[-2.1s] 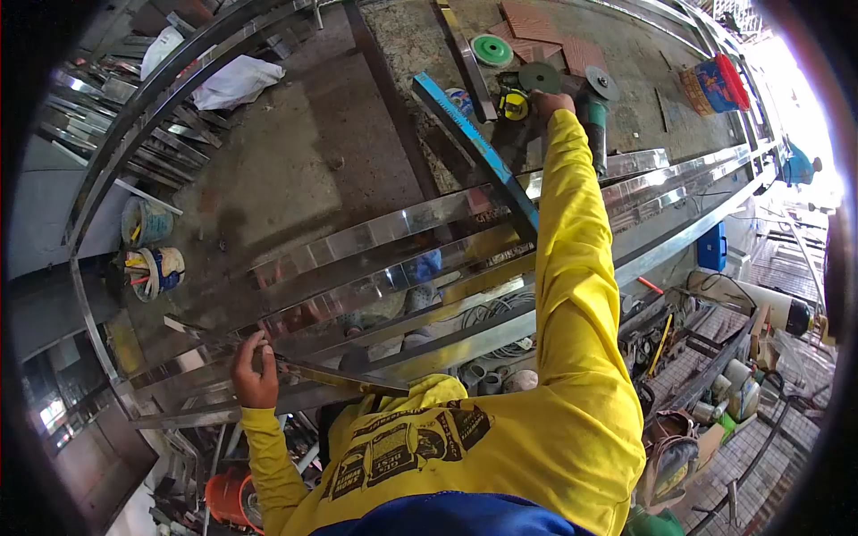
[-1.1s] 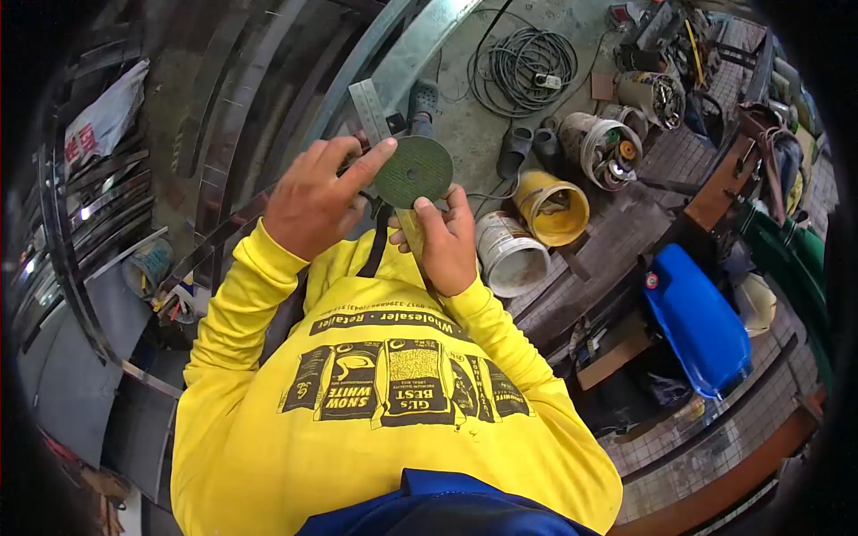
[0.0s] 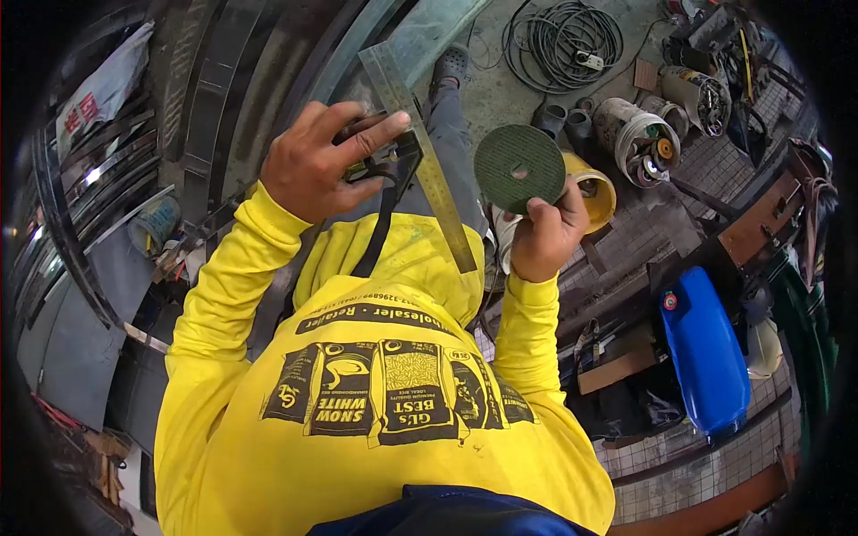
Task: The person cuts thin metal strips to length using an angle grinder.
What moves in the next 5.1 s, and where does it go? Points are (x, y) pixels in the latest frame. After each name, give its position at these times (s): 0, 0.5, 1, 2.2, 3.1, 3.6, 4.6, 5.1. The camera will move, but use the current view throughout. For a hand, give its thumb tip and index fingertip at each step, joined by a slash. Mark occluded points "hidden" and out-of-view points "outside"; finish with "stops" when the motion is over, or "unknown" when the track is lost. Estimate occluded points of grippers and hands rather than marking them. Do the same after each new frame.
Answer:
dark green cutting disc: (519, 170) (480, 254) (497, 127) (460, 124) (445, 106) (434, 90) (441, 192) (428, 236)
combination square with steel ruler: (418, 155) (415, 146) (415, 146) (413, 142) (410, 144) (406, 138) (391, 179) (387, 191)
thin shiny metal strip: hidden hidden hidden hidden hidden hidden (345, 138) (256, 192)
left hand: (363, 175)/(405, 120) (366, 174)/(403, 120) (371, 169)/(402, 117) (373, 172)/(401, 119) (371, 167)/(408, 117) (371, 167)/(407, 117) (346, 180)/(375, 139) (348, 187)/(372, 140)
right hand: (539, 198)/(529, 183) (459, 274)/(461, 261) (475, 140)/(483, 128) (444, 137)/(453, 133) (425, 118)/(441, 119) (419, 108)/(433, 112) (463, 212)/(464, 187) (424, 258)/(424, 212)

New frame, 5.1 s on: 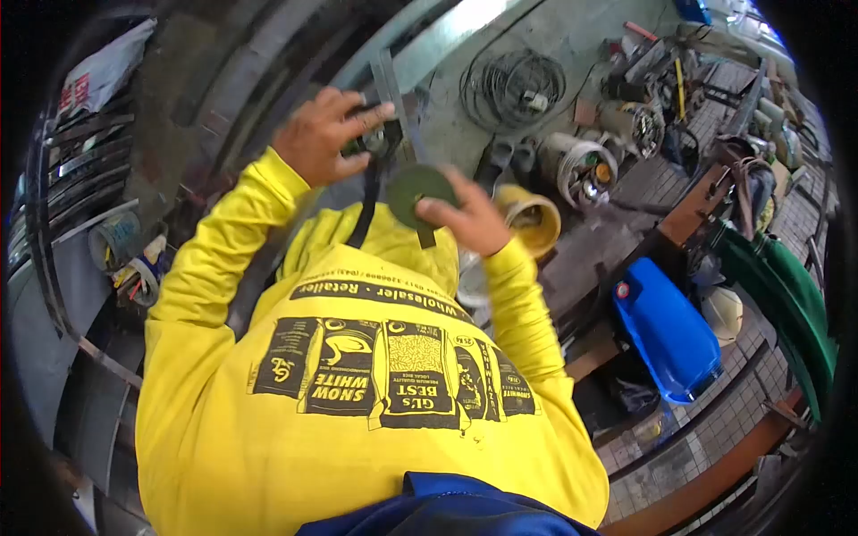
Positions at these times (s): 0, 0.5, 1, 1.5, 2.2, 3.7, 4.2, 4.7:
yellow and black tape measure: hidden hidden hidden hidden hidden (390, 137) (439, 121) (486, 118)
thin shiny metal strip: (299, 132) (224, 167) (282, 156) (290, 128) (253, 156) (242, 160) (273, 163) (271, 177)
left hand: (359, 153)/(393, 108) (344, 122)/(293, 44) (278, 146)/(263, 141) (269, 86)/(266, 84) (290, 118)/(293, 112) (122, 263)/(118, 258) (131, 255)/(127, 240) (123, 250)/(122, 235)
right hand: (421, 207)/(419, 177) outside unknown

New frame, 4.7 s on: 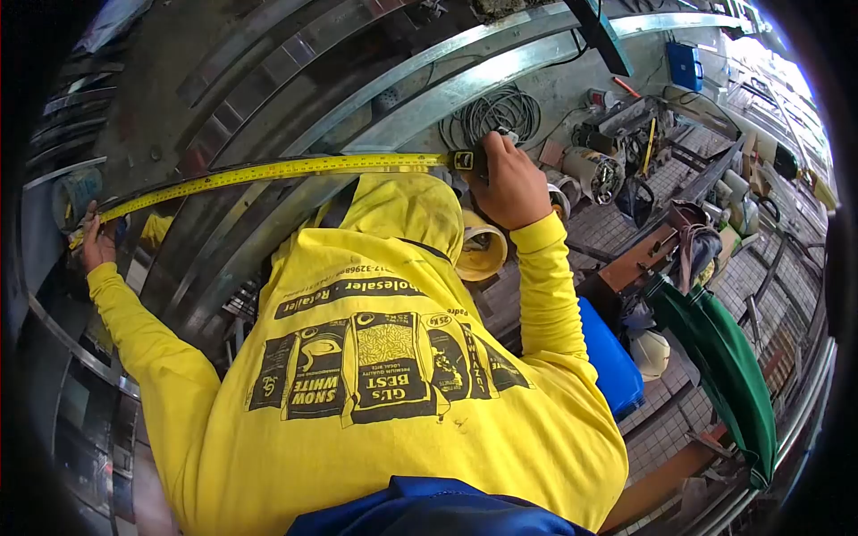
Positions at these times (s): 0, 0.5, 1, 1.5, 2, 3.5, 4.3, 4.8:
yellow and black tape measure: (469, 161) (458, 165) (452, 165) (446, 157) (331, 155) hidden hidden hidden
thin shiny metal strip: (248, 166) (235, 173) (232, 170) (230, 166) (195, 175) (247, 166) stops
left hand: (95, 218)/(96, 201) (94, 219)/(95, 205) (95, 221)/(94, 206) (96, 223)/(95, 214) (96, 239)/(95, 226) outside/(320, 527) unknown
right hand: (469, 171)/(486, 147) (473, 174)/(488, 155) (472, 175)/(488, 152) (473, 171)/(490, 150) (354, 183)/(367, 139) outside (441, 492)/(361, 424) unknown

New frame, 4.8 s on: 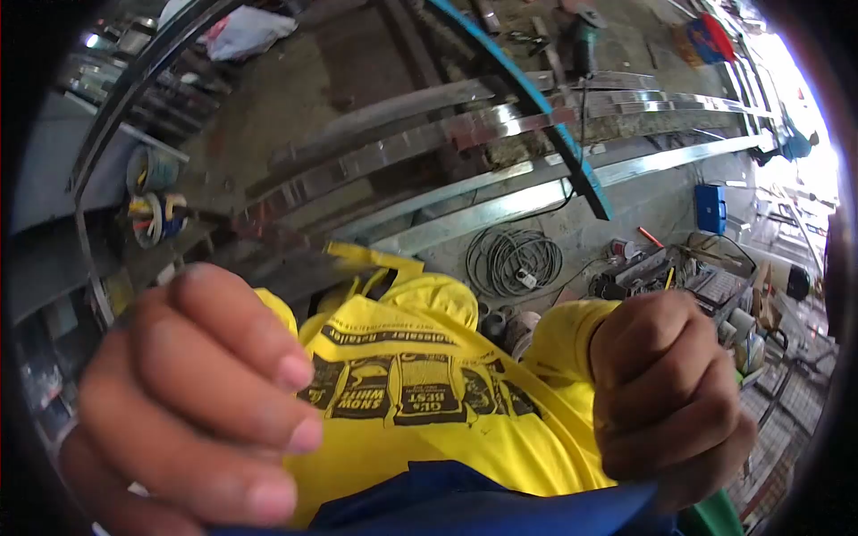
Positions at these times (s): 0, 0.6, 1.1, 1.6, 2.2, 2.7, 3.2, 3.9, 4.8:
left hand: outside (337, 363)/(331, 348) (354, 316)/(356, 300) (343, 315)/(346, 294) (344, 294)/(350, 266) (332, 300)/(342, 261) (302, 323)/(312, 277) (126, 453)/(83, 430) (356, 369)/(524, 341)

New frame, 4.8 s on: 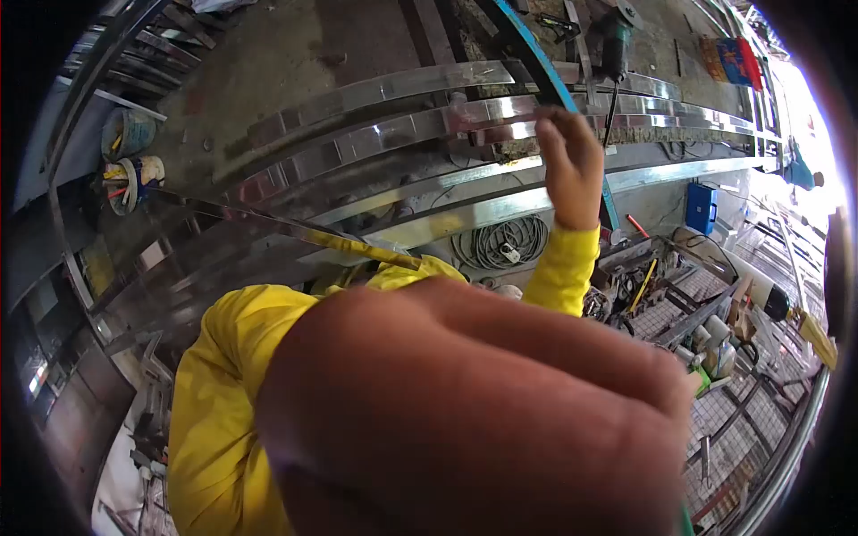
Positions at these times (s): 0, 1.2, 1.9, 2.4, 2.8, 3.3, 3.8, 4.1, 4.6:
dark green cutting disc: hidden hidden outside (452, 108) (446, 313) (394, 358) (388, 348) (393, 339) (402, 330)
combination square with steel ruler: (581, 47) (367, 99) (245, 249) (280, 195) (351, 249) (425, 292) (392, 273) stops
thin shiny metal strip: (275, 225) (275, 225) (275, 225) (275, 225) (275, 225) (338, 234) (359, 245) (316, 229) (320, 215)
left hand: outside/(585, 518) (383, 97)/(406, 24) (229, 245)/(191, 219) (267, 167)/(278, 121) (350, 239)/(389, 230) (363, 259)/(373, 229) (364, 238)/(376, 216) (372, 264)/(414, 257) (373, 264)/(413, 252)
right hand: (542, 121)/(542, 115) (433, 172)/(453, 144) outside (613, 22)/(610, 14) (445, 311)/(443, 298) (406, 327)/(400, 320) (391, 310)/(383, 313) (391, 302)/(385, 305) (395, 299)/(390, 302)

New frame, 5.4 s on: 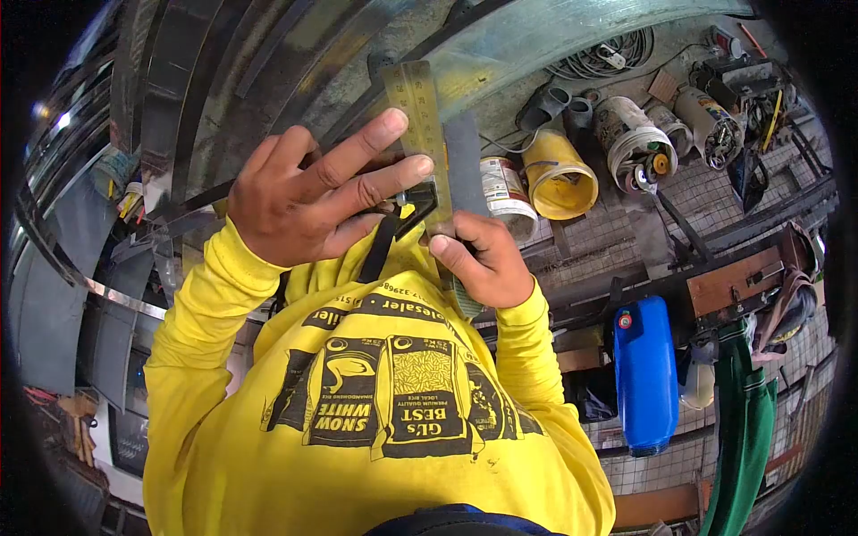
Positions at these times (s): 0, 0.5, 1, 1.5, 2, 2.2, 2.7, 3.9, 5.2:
dark green cutting disc: (465, 296) (462, 340) (525, 226) (481, 215) (480, 222) (481, 218) (474, 193) (471, 140) (474, 224)
right hand: (441, 240)/(438, 239) (458, 340)/(476, 324) (494, 228)/(518, 219) (461, 226)/(475, 204) (461, 231)/(477, 206) (462, 230)/(474, 203) (454, 208)/(471, 181) (446, 179)/(465, 167) (466, 235)/(478, 229)

